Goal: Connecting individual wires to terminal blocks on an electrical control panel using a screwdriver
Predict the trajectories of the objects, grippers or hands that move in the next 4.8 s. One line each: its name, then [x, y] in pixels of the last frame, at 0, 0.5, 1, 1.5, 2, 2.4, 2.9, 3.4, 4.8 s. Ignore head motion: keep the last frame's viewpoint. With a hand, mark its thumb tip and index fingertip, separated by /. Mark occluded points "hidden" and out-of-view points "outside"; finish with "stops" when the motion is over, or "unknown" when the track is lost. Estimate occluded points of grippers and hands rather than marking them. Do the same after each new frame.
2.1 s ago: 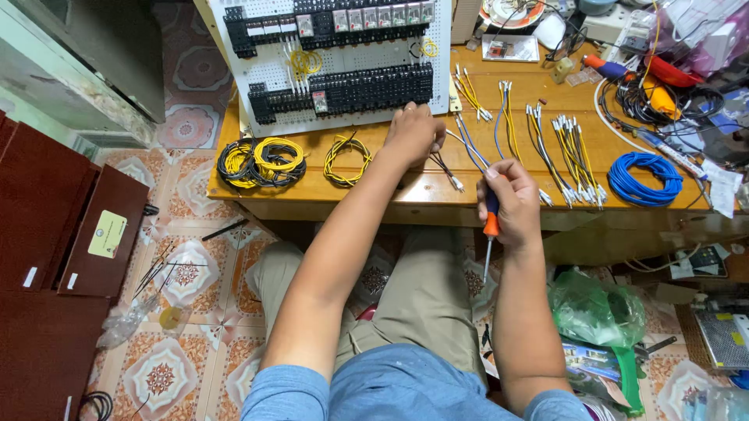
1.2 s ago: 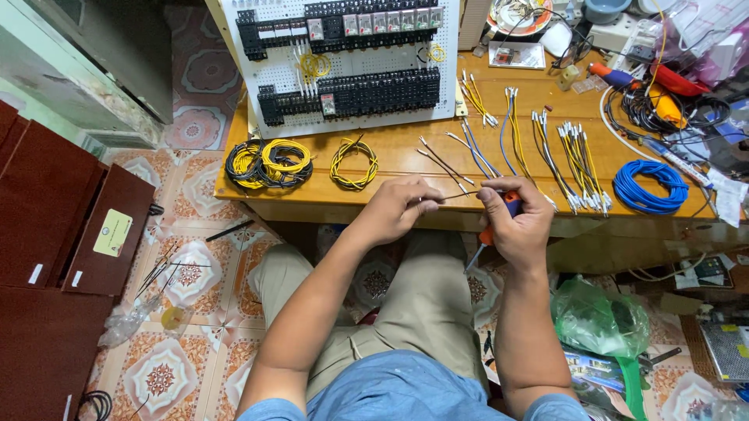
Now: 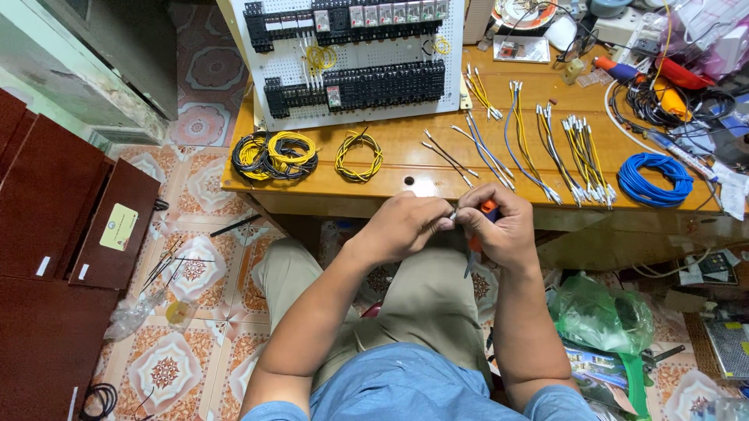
orange and blue screwdriver: [475, 240] [472, 241] [473, 248] [468, 243] [479, 233] [478, 235] [474, 243] [474, 239] [484, 223]
short black wire with white ends: [447, 215] [443, 187] [445, 209] [442, 207] [428, 204] [427, 206] [427, 204] [432, 206] [456, 186]
left hand: [448, 221]/[444, 224] [444, 200]/[447, 195] [450, 209]/[455, 195] [444, 200]/[453, 198] [443, 200]/[447, 196] [443, 208]/[448, 203] [439, 202]/[447, 201] [440, 209]/[445, 202] [447, 192]/[449, 186]
right hand: [455, 209]/[463, 208] [457, 198]/[461, 201] [461, 200]/[462, 204] [471, 198]/[473, 201] [452, 205]/[461, 200] [450, 207]/[458, 203] [462, 198]/[457, 197] [458, 198]/[457, 198] [462, 191]/[466, 191]

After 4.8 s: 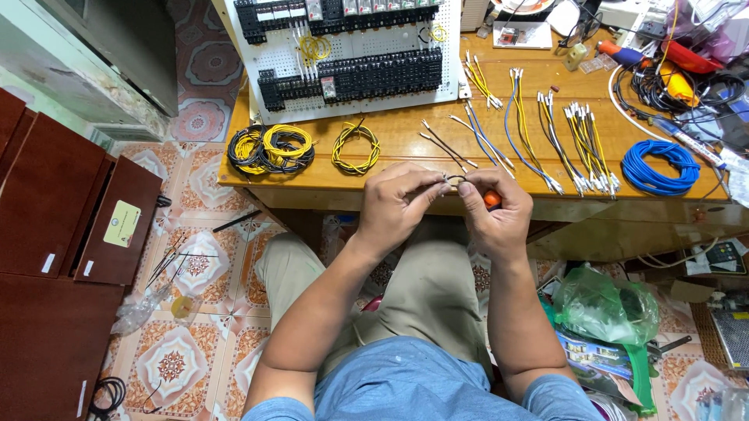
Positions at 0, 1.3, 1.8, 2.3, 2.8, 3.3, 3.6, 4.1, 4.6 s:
orange and blue screwdriver: [485, 215] [459, 204] [458, 205] [458, 204] [458, 205] [458, 206] [456, 206] [456, 205] [459, 198]
short black wire with white ends: [455, 178] [411, 36] [410, 30] [413, 35] stops
left hand: [445, 184]/[448, 177] [408, 31]/[406, 29] [412, 29]/[411, 29] [412, 34]/[407, 31] [411, 33]/[410, 32] [410, 33]/[411, 33] [409, 35]/[411, 41] [411, 36]/[411, 36] [412, 32]/[417, 36]
right hand: [462, 183]/[465, 183] [441, 171]/[440, 168] [440, 174]/[440, 170] [439, 173]/[438, 172] [439, 172]/[438, 173] [438, 174]/[437, 173] [437, 174]/[437, 174] [434, 176]/[435, 173] [450, 175]/[452, 155]

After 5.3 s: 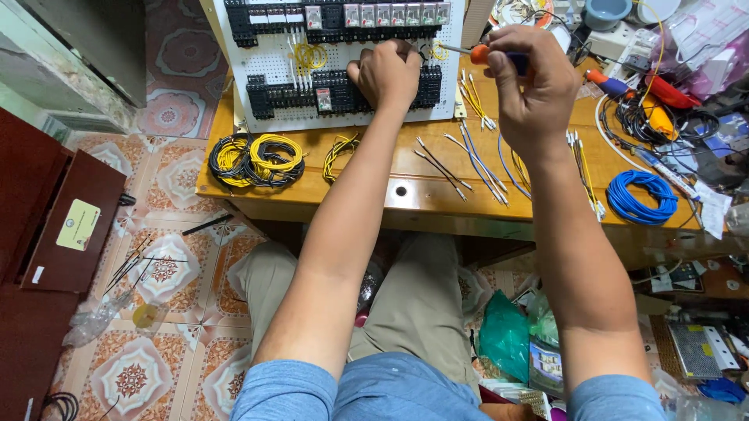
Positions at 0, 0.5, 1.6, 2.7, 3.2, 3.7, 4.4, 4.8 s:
orange and blue screwdriver: [482, 54] [448, 44] [439, 42] [444, 39] stops
left hand: [413, 53]/[413, 55] [415, 50]/[413, 55] [423, 41]/[420, 53] [417, 55]/[419, 49] [416, 50]/[415, 55] [417, 47]/[416, 50] stops
right hand: [494, 49]/[492, 48] [449, 36]/[448, 38] [426, 41]/[442, 35] [446, 39]/[438, 28] [451, 43]/[444, 33] [450, 42]/[443, 36] [451, 46]/[443, 35] [444, 37]/[442, 29]

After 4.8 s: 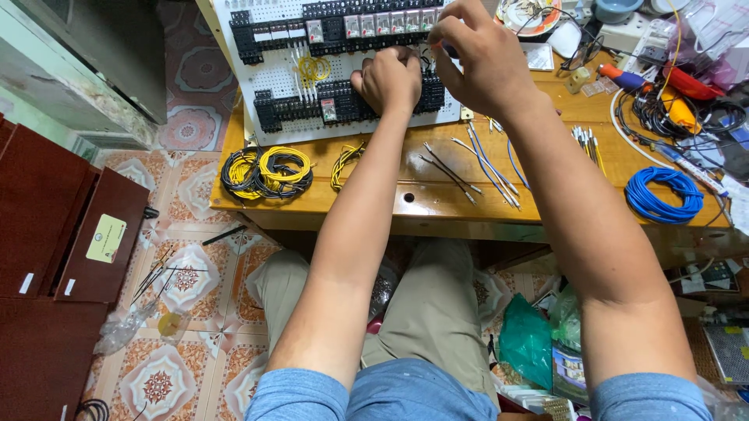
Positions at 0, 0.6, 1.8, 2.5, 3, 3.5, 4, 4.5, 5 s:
orange and blue screwdriver: [442, 47] [433, 41] [438, 43] [433, 42] [430, 42] [427, 41] [462, 62] [461, 126] [415, 120]
left hand: [415, 51]/[415, 57] [417, 50]/[415, 57] [414, 47]/[414, 54] [413, 45]/[411, 56] [411, 46]/[409, 54] [413, 45]/[408, 56] [406, 64]/[410, 57] [413, 59]/[409, 58] [412, 59]/[409, 61]
right hand: [440, 44]/[437, 37] [439, 49]/[429, 32] [436, 39]/[439, 25] [427, 36]/[440, 17] [437, 55]/[434, 16] [426, 39]/[437, 27] [472, 61]/[484, 56] [469, 75]/[482, 97] [412, 78]/[407, 88]

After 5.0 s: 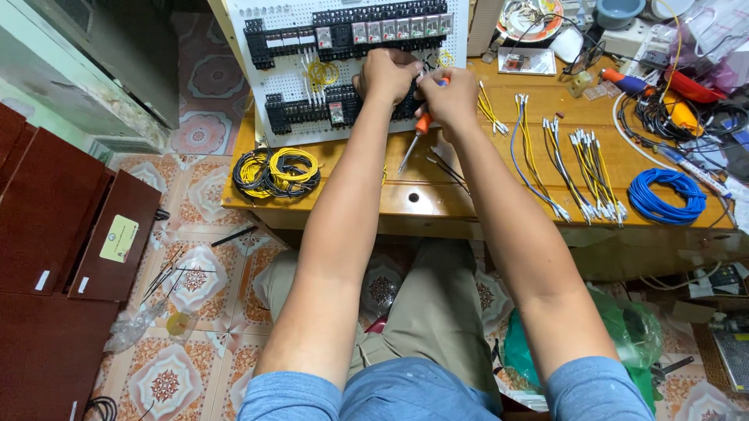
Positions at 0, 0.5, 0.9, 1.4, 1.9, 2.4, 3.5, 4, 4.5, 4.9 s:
orange and blue screwdriver: [424, 120] [424, 121] [424, 122] [425, 124] [426, 125] [427, 129] [514, 145] [477, 89] [463, 85] [447, 86]
right hand: [421, 80]/[417, 89] [423, 84]/[426, 91] [421, 82]/[426, 88] [420, 82]/[427, 88] [419, 82]/[425, 89] [422, 82]/[424, 90] [515, 75]/[515, 78] [511, 50]/[513, 59] [466, 86]/[472, 81] [445, 89]/[448, 88]

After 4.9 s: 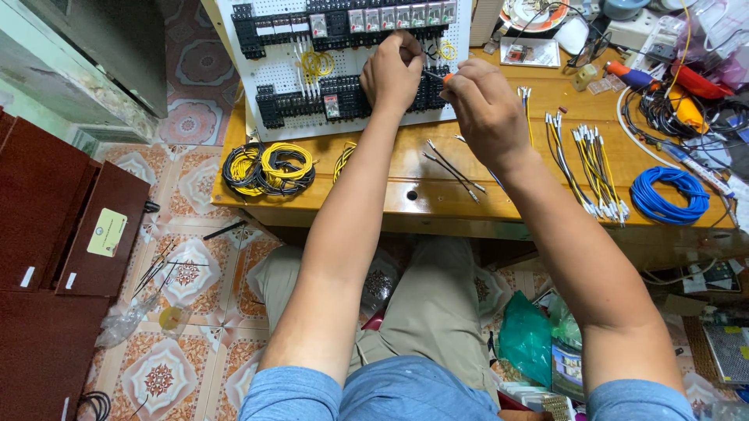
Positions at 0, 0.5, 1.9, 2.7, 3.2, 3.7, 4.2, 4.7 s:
right hand: [448, 84]/[451, 83] [438, 96]/[427, 83] [442, 89]/[444, 87] [438, 92]/[442, 89] [442, 93]/[441, 79] [436, 93]/[438, 86] [433, 98]/[437, 88] [439, 102]/[437, 86]

